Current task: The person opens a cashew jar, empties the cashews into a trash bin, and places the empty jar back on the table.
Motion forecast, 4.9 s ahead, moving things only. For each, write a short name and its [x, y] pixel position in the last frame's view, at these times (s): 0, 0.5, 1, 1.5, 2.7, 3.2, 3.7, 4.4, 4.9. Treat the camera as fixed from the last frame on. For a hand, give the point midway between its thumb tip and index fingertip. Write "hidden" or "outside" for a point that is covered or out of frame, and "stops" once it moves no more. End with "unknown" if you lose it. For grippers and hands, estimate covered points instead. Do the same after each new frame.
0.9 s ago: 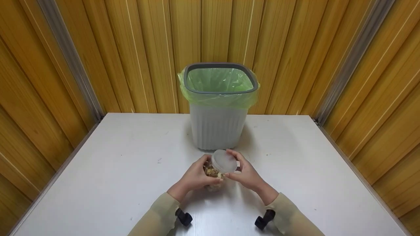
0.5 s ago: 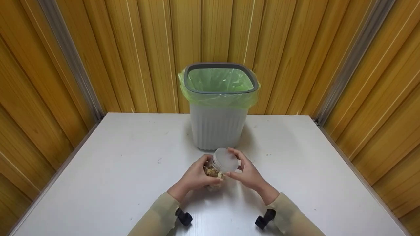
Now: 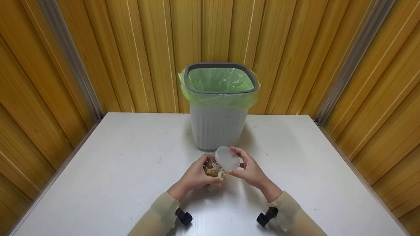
round translucent jar lid: [227, 158] [233, 154] [240, 151] [245, 154] [250, 170] stops
right hand: [233, 161] [239, 157] [246, 154] [251, 157] [254, 171] [255, 173] stops

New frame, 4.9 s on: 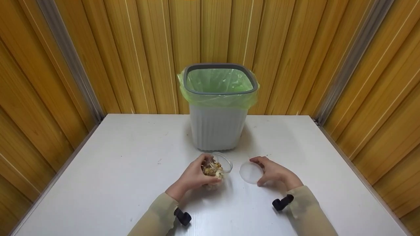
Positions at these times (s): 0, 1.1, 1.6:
right hand: [257, 175] [259, 172] [260, 159]

